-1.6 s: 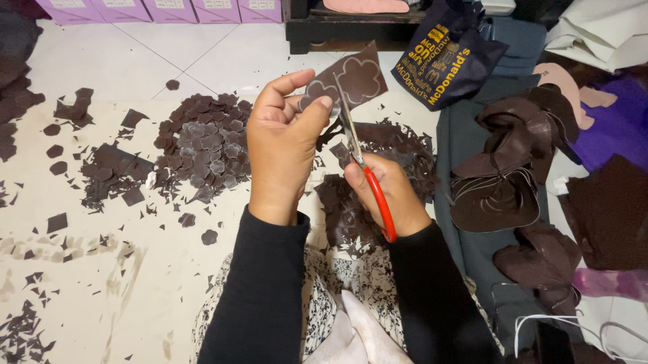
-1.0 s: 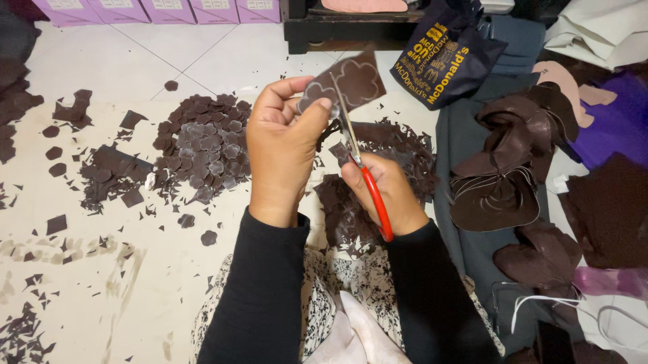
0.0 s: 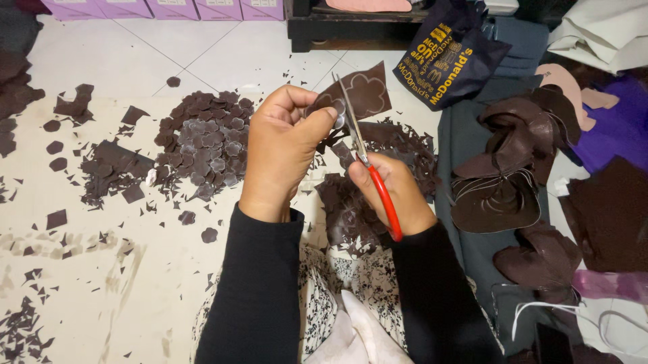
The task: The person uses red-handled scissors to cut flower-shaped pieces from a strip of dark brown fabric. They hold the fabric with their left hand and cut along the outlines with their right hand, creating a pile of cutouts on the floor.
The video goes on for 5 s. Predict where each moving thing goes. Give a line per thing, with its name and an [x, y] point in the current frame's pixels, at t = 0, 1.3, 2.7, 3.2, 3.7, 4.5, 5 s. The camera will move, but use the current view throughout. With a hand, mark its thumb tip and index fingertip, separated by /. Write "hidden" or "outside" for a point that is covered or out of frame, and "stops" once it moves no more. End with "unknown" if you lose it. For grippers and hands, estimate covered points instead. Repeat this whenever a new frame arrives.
dark brown fabric strip with flower outlines: [352, 98] [364, 100] [357, 101] [357, 110] [352, 109] [349, 112] [371, 119]
left hand: [330, 111]/[323, 105] [345, 104]/[349, 110] [332, 97]/[337, 101] [333, 96]/[338, 105] [329, 96]/[332, 103] [329, 99]/[329, 97] [342, 105]/[338, 103]
right hand: [353, 166]/[358, 184] [362, 154]/[363, 183] [354, 160]/[357, 188] [354, 162]/[356, 186] [352, 164]/[362, 190] [352, 166]/[358, 188] [358, 161]/[354, 187]

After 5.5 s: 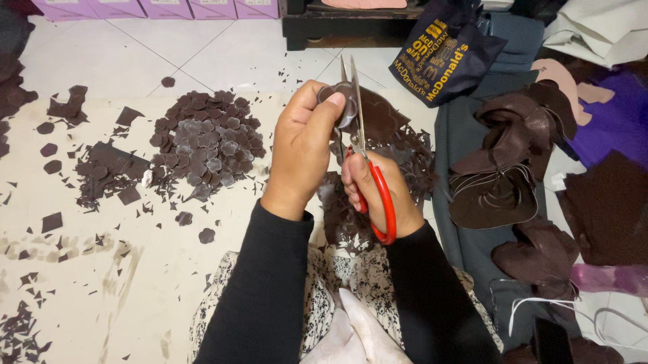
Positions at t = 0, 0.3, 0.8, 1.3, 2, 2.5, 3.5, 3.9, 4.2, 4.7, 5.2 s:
red-handled scissors: [364, 154] [367, 152] [364, 155] [361, 156] [363, 166] [365, 164] [462, 124] [453, 121] [442, 125] [430, 123] [424, 123]
dark brown fabric strip with flower outlines: [375, 113] [385, 90] [370, 88] [364, 98] [356, 107] [365, 119] [420, 120] [410, 123] [400, 123] [377, 136] [374, 133]
brown flower-shaped fabric cutout: hidden hidden [328, 102] [322, 104] [309, 108] [317, 115] [346, 102] hidden hidden hidden hidden
left hand: [335, 99]/[342, 109] [348, 97]/[356, 105] [329, 96]/[333, 106] [323, 99]/[326, 108] [311, 100]/[311, 116] [321, 109]/[320, 123] [342, 97]/[350, 99] [262, 83]/[219, 110] [363, 116]/[362, 99] [370, 138]/[370, 104] [367, 148]/[361, 130]
right hand: [357, 159]/[350, 185] [360, 150]/[351, 179] [356, 160]/[357, 187] [353, 164]/[352, 186] [352, 173]/[367, 198] [355, 171]/[355, 189] [415, 129]/[437, 131] [406, 130]/[425, 131] [404, 129]/[410, 134] [392, 141]/[399, 134] [381, 140]/[394, 138]

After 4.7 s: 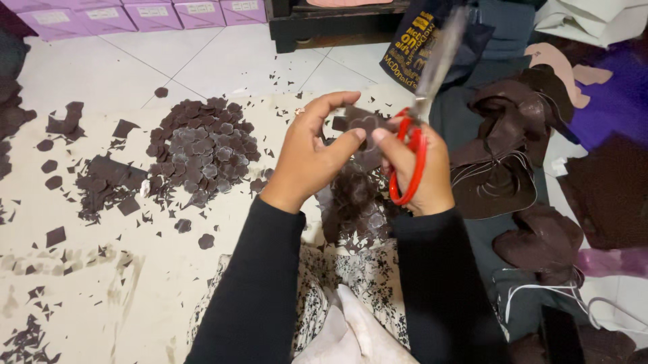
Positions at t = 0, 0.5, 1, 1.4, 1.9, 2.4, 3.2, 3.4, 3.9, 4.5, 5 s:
red-handled scissors: [417, 115] [411, 115] [373, 141] [352, 159] [359, 153] [359, 149] [354, 149] [357, 148] [353, 149] stops
dark brown fabric strip with flower outlines: [364, 131] [362, 129] [305, 97] [306, 87] [330, 98] [332, 95] [331, 100] [336, 101] [325, 100] [312, 98] [310, 99]
left hand: [356, 133]/[354, 100] [355, 144]/[348, 126] [295, 100]/[288, 94] [296, 92]/[287, 91] [330, 104]/[315, 98] [328, 100]/[315, 98] [325, 104]/[316, 98] [330, 105]/[324, 102] [321, 102]/[311, 101] [304, 90]/[299, 94] [307, 93]/[300, 94]
right hand: [381, 135]/[388, 128] [369, 135]/[382, 132] [345, 153]/[357, 162] [341, 163]/[352, 188] [345, 157]/[345, 177] [349, 150]/[349, 174] [340, 150]/[343, 175] [343, 146]/[343, 172] [341, 148]/[343, 176] [338, 152]/[341, 180] [341, 154]/[345, 182]

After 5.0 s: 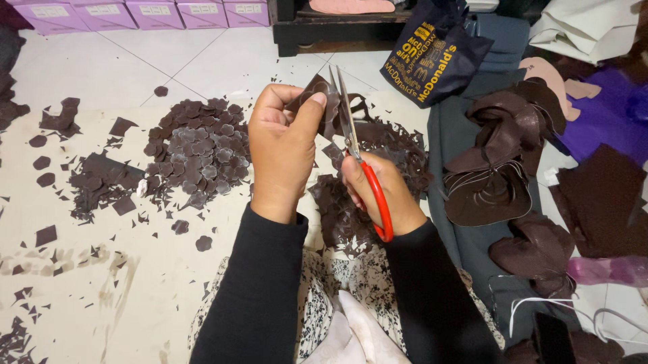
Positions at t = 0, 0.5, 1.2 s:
dark brown fabric strip with flower outlines: [320, 103] [316, 107] [301, 101]
left hand: [318, 96]/[310, 98] [323, 100]/[310, 97] [315, 102]/[308, 82]
right hand: [349, 158]/[350, 186] [346, 159]/[357, 188] [355, 157]/[352, 172]

